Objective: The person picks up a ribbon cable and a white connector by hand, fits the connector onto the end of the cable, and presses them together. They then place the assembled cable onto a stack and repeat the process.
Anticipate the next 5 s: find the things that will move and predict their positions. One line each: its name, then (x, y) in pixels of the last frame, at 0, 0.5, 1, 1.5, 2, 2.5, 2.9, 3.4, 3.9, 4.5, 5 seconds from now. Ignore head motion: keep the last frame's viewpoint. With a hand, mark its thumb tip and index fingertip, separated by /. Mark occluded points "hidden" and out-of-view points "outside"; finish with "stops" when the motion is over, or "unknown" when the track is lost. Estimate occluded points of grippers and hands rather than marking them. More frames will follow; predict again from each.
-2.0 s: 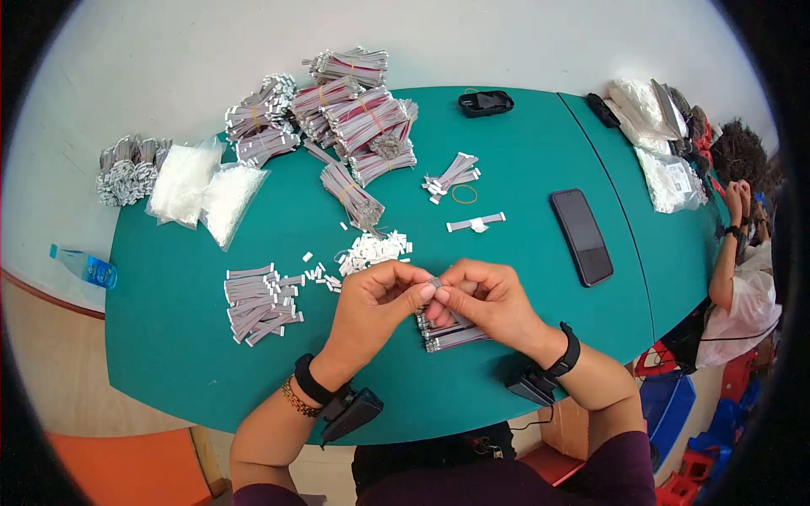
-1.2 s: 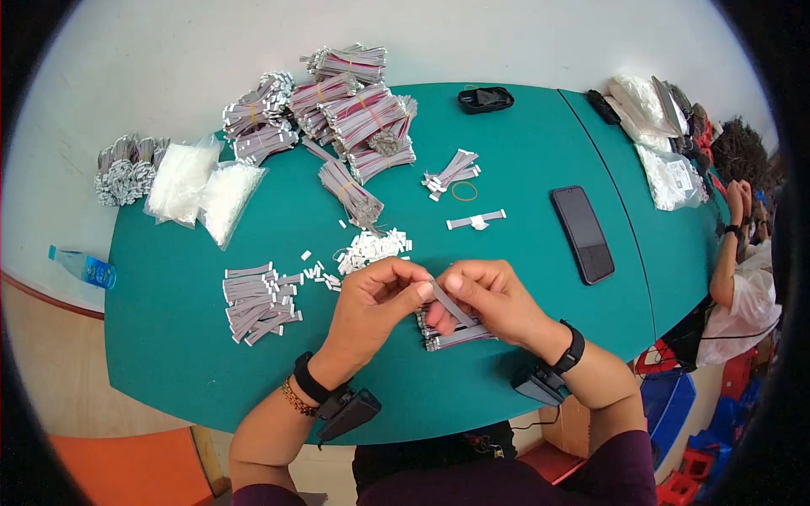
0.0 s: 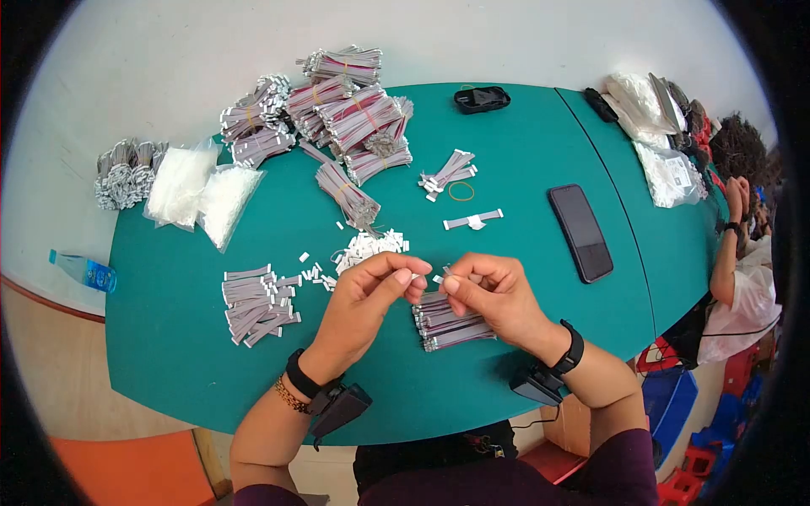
grey ribbon cable: (470, 280) (469, 277) (470, 280) (469, 280) (469, 282) (469, 283) (467, 291) (465, 296) stops
small white connector: (415, 276) (419, 274) (421, 277) (424, 282) (434, 293) (423, 280) (425, 284) (427, 289) stops
left hand: (411, 276)/(425, 271) (415, 278)/(423, 266) (418, 284)/(425, 268) (418, 285)/(414, 281) (430, 297)/(429, 292) (416, 284)/(423, 277) stops
right hand: (449, 283)/(445, 292) (451, 280)/(447, 288) (449, 283)/(447, 294) (448, 284)/(446, 295) (447, 286)/(445, 297) (448, 286)/(449, 299) (444, 296)/(448, 305) (444, 301)/(448, 310) stops

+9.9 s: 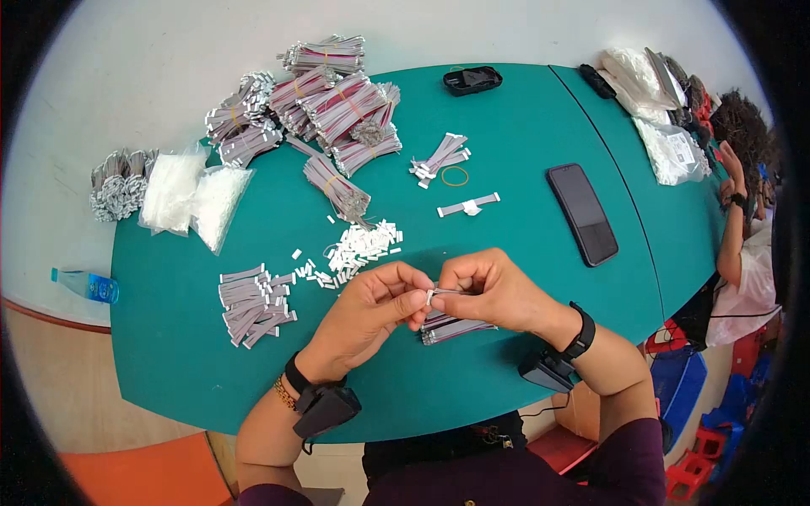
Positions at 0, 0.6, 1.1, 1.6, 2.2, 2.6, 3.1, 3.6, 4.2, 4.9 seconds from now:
small white connector: (429, 297) (429, 286) (430, 287) (430, 289) (429, 287) (426, 282) (428, 283) (429, 285) (423, 286) (427, 279)
left hand: (424, 293)/(426, 288) (426, 291)/(427, 280) (425, 292)/(427, 284) (428, 302)/(428, 283) (426, 296)/(428, 281) (424, 291)/(424, 273) (424, 287)/(423, 279) (425, 283)/(422, 278) (421, 279)/(422, 279) (421, 276)/(424, 285)
right hand: (435, 304)/(453, 311) (436, 296)/(455, 308) (438, 296)/(450, 308) (439, 296)/(443, 307) (438, 293)/(443, 307) (442, 283)/(440, 300) (439, 286)/(434, 299) (438, 290)/(434, 291) (440, 285)/(439, 286) (441, 281)/(442, 284)

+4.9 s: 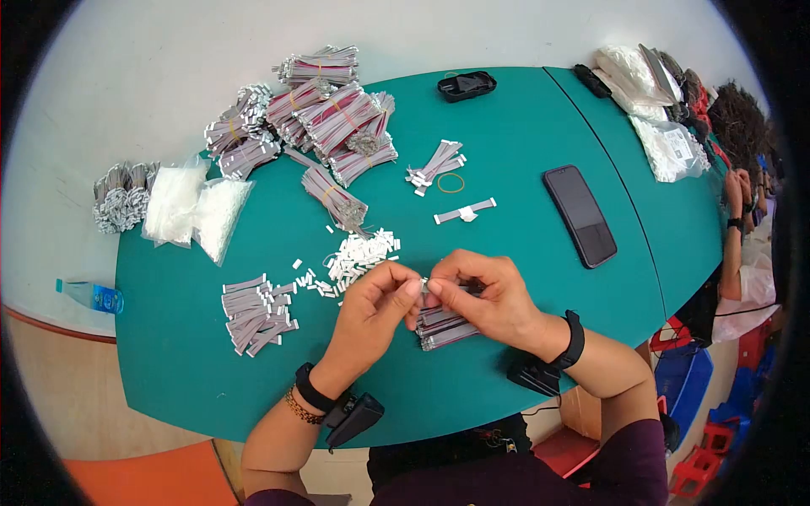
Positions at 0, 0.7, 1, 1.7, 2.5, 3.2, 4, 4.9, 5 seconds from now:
grey ribbon cable: (461, 288) (452, 314) (451, 315) (454, 314) (455, 310) (454, 302) (452, 294) (457, 277) (453, 281)
small white connector: (423, 286) (422, 294) (423, 294) (424, 297) (426, 296) (423, 290) (413, 284) (446, 324) (446, 327)
left hand: (416, 283)/(421, 292) (414, 287)/(418, 301) (414, 288)/(416, 303) (417, 289)/(420, 304) (420, 292)/(420, 306) (419, 291)/(416, 298) (415, 285)/(412, 292) (448, 340)/(441, 305) (445, 338)/(438, 295)
right hand: (436, 288)/(437, 291) (435, 295)/(435, 304) (435, 295)/(435, 304) (436, 296)/(436, 305) (436, 298)/(437, 307) (434, 295)/(437, 300) (433, 294)/(436, 296) (456, 254)/(452, 258) (458, 257)/(454, 259)

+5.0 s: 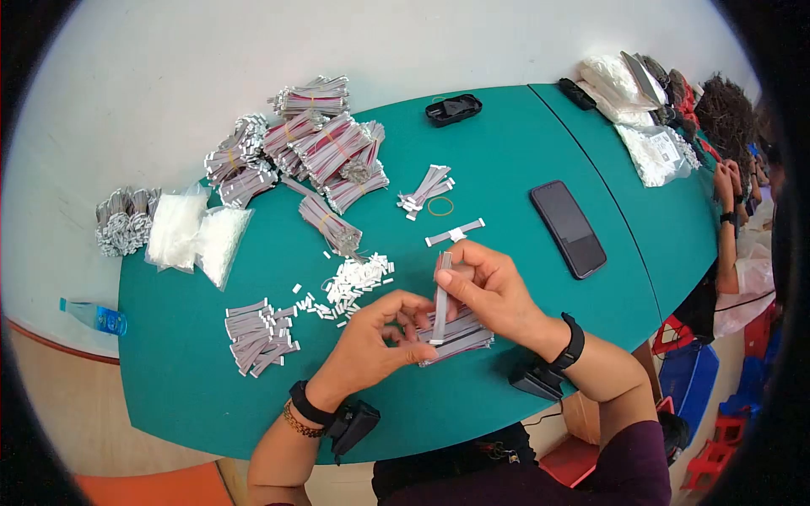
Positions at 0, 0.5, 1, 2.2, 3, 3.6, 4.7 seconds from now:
grey ribbon cable: (442, 299) (431, 324) (431, 328) (433, 325) (435, 327) (436, 317) (453, 293)
left hand: (437, 352)/(429, 313) (413, 312)/(409, 304) (410, 309)/(408, 306) (403, 305)/(408, 305) (409, 310)/(409, 305) (412, 315)/(411, 304) (378, 294)/(377, 285)
right hand: (445, 277)/(442, 278) (423, 315)/(423, 316) (421, 315)/(422, 318) (424, 312)/(421, 316) (421, 315)/(422, 322) (425, 309)/(423, 311) (427, 301)/(432, 305)

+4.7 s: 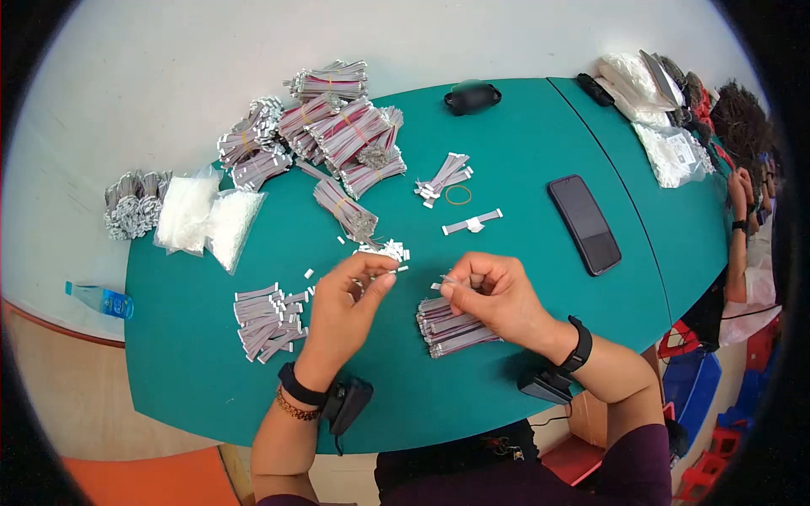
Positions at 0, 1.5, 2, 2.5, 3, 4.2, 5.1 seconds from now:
grey ribbon cable: (471, 283) hidden (469, 288) (463, 295) (462, 300) stops
small white connector: (392, 272) (420, 295) (424, 298) (426, 297) hidden (429, 304) (434, 301)
left hand: (394, 281)/(393, 272) (420, 304)/(418, 287) (418, 301)/(422, 288) (418, 300)/(425, 284) unknown

